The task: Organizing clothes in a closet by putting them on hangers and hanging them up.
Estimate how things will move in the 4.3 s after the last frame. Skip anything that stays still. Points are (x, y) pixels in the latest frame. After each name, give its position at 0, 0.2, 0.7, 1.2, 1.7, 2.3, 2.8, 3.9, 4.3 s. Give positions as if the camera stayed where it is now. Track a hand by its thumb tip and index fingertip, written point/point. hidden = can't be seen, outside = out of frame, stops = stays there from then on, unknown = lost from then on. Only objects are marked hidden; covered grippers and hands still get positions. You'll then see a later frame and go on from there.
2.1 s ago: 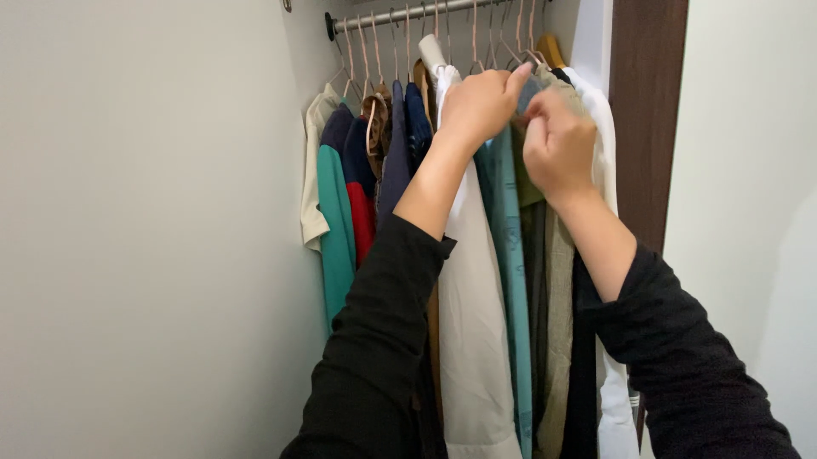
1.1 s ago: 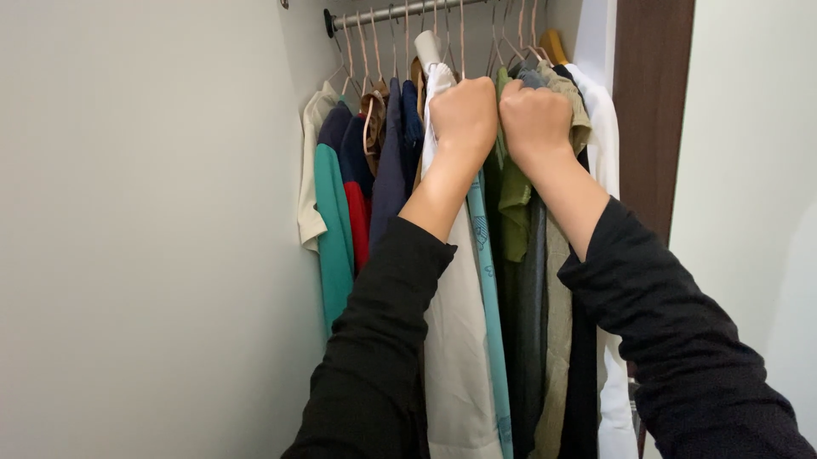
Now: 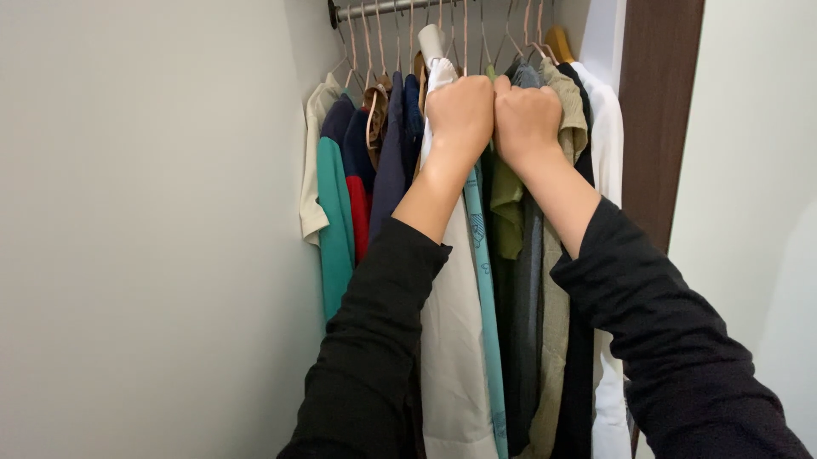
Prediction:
cream long-sleeved shirt: (454, 293) (461, 291) (471, 288) (451, 292) (453, 293) (456, 294) (457, 294) (456, 288) (460, 287)
light blue printed garment: (481, 255) (488, 253) (503, 250) (476, 262) (477, 265) (479, 264) (481, 266) (478, 256) (481, 255)
olive green top: (507, 201) (508, 202) (505, 192) (484, 198) (482, 191) (483, 193) (485, 189) (487, 180) (491, 177)
dark gray garment: (529, 274) (535, 275) (531, 262) (505, 263) (497, 262) (502, 264) (502, 261) (497, 244) (502, 239)
khaki ribbed garment: (554, 280) (562, 275) (560, 264) (538, 265) (536, 261) (540, 261) (540, 260) (528, 246) (532, 243)
long black garment: (578, 351) (578, 351) (578, 351) (568, 320) (569, 318) (575, 323) (580, 326) (564, 289) (568, 288)
white long-sleeved shirt: (608, 172) (608, 172) (608, 172) (608, 172) (593, 326) (604, 156) (613, 159) (600, 304) (604, 304)
left hand: (480, 96)/(479, 103) (499, 83)/(503, 59) (526, 73)/(519, 77) (506, 78)/(494, 88) (492, 81)/(488, 78) (493, 83)/(491, 88) (496, 88)/(494, 92) (535, 76)/(515, 95) (540, 74)/(521, 92)
right hand: (503, 103)/(505, 98) (503, 109)/(507, 94) (529, 106)/(522, 90) (529, 104)/(525, 98) (551, 94)/(552, 87) (541, 92)/(539, 90) (545, 95)/(542, 92) (556, 78)/(556, 81) (557, 76)/(556, 75)

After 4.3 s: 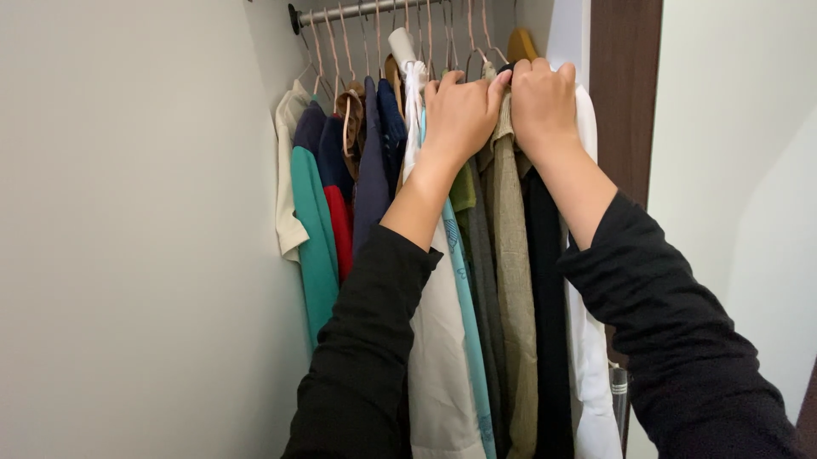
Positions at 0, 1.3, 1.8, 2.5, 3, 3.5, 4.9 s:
cream long-sleeved shirt: (440, 300) (444, 254) (432, 304) (432, 348) (442, 365) (448, 330) (443, 332)
light blue printed garment: (460, 268) (486, 271) (487, 337) (473, 412) (465, 388) (457, 345) (473, 369)
olive green top: (463, 191) (500, 239) stops
dark gray garment: (481, 270) (531, 350) (531, 350) hidden hidden hidden hidden
khaki ribbed garment: (512, 261) (525, 319) (525, 319) (525, 319) (487, 361) (481, 323) (492, 347)
long black garment: (549, 293) (551, 279) (534, 324) (521, 363) (512, 351) (504, 334) (519, 354)
white long-sleeved shirt: (586, 306) (593, 252) (571, 301) (572, 350) (562, 368) (562, 368) (553, 336)
left hand: (504, 79)/(485, 97) (493, 318)/(488, 270) (490, 453)/(494, 408) outside outside/(358, 454) (388, 452)/(363, 409) outside/(460, 440)
right hand: (520, 79)/(519, 79) (547, 308)/(574, 257) (539, 445)/(552, 390) outside outside/(510, 417) (473, 434)/(495, 395) outside/(537, 442)

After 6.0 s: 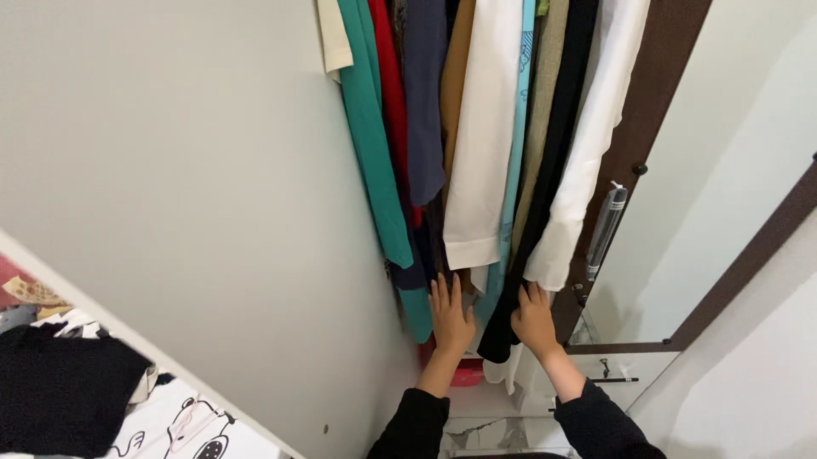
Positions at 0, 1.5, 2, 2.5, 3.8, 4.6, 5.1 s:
left hand: (469, 306)/(454, 273) (466, 387)/(445, 350) (464, 418)/(439, 381) outside/(431, 431) outside outside outside
right hand: (520, 309)/(521, 283) (525, 395)/(533, 351) (526, 423)/(535, 377) outside/(514, 419) outside outside outside

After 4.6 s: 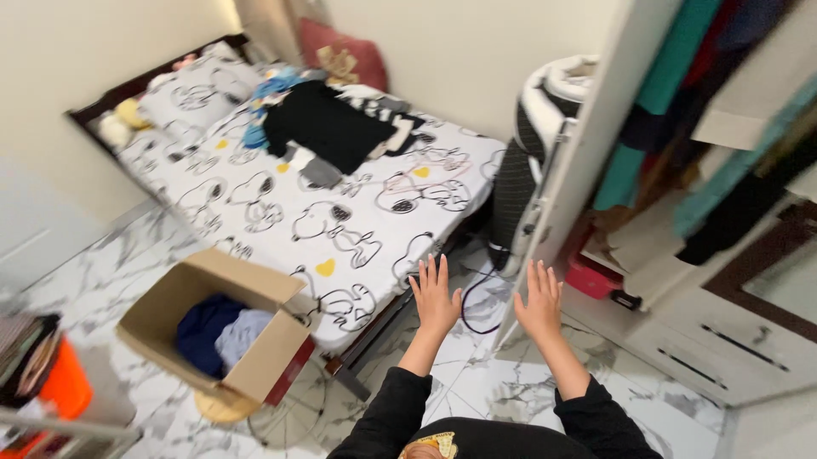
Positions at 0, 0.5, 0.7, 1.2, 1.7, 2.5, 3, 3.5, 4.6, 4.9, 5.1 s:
left hand: (459, 291)/(441, 254) (426, 302)/(403, 270) (421, 302)/(396, 271) (411, 294)/(386, 262) (401, 278)/(379, 246) (405, 229)/(383, 204) (407, 209)/(387, 183) (408, 195)/(388, 169) (419, 222)/(409, 194) (413, 222)/(403, 198) (411, 221)/(404, 200)
right hand: (515, 293)/(531, 259) (482, 292)/(492, 258) (476, 292)/(485, 257) (468, 284)/(477, 250) (464, 268)/(477, 237) (459, 221)/(468, 193) (460, 204)/(470, 179) (459, 194)/(469, 170) (462, 210)/(464, 177) (464, 216)/(466, 185) (463, 211)/(465, 184)

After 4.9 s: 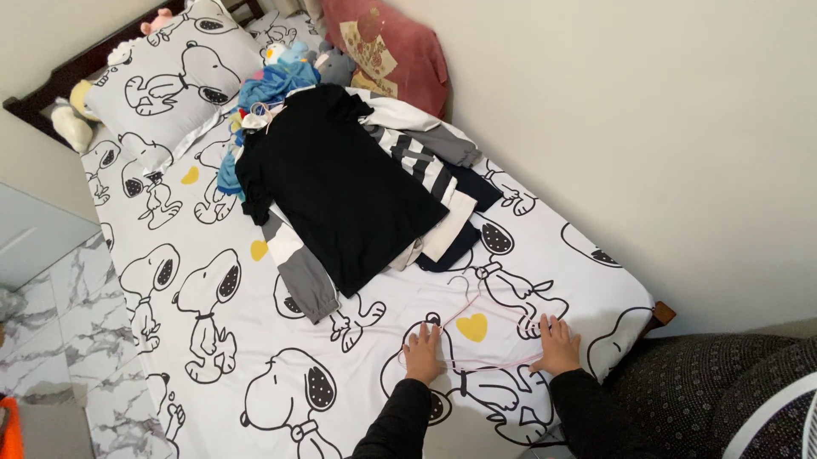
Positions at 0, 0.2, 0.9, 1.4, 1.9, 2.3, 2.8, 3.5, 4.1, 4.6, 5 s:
pink wire hanger: (486, 337) (487, 339) (491, 345) (479, 351) (454, 399) (424, 453) outside outside outside outside outside
left hand: (443, 372)/(436, 323) (441, 371)/(436, 330) (439, 371)/(434, 336) (422, 363)/(414, 329) (414, 378)/(389, 366) (383, 394)/(356, 393) (373, 439)/(346, 441) outside outside outside outside
right hand: (529, 375)/(544, 314) (529, 367)/(542, 318) (530, 352)/(549, 328) (536, 332)/(545, 329) (528, 361)/(538, 358) (514, 401)/(524, 395) outside/(529, 456) outside outside outside outside

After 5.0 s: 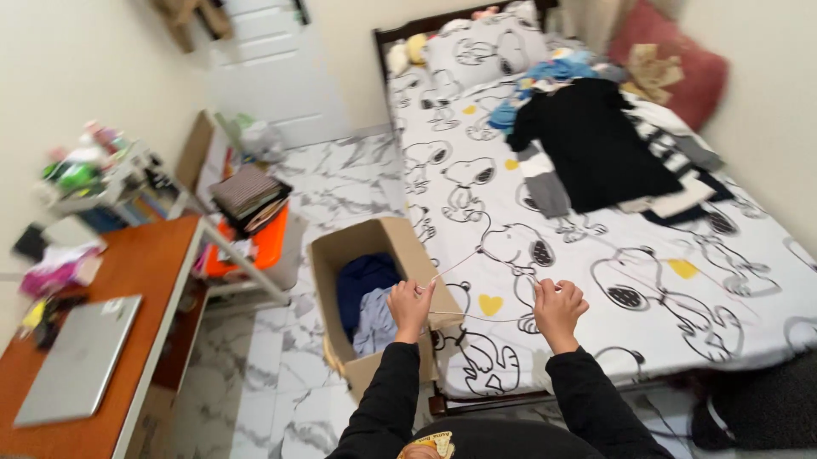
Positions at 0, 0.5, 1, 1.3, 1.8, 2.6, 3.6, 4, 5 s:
pink wire hanger: (483, 288) (430, 298) (364, 355) (332, 396) (279, 446) outside (143, 383) (137, 343) (227, 266)
left hand: (434, 281)/(418, 293) (382, 313)/(372, 331) (321, 393)/(317, 418) (291, 445)/outside outside outside (96, 436)/outside (83, 380)/(78, 404) (188, 271)/(177, 284)
right hand: (536, 285)/(540, 285) (475, 278)/(480, 279) (401, 316)/(405, 312) (364, 345)/(370, 339) (309, 385)/(314, 378) (243, 405)/(250, 397) (179, 337)/(186, 333) (179, 308)/(187, 304) (268, 260)/(277, 260)

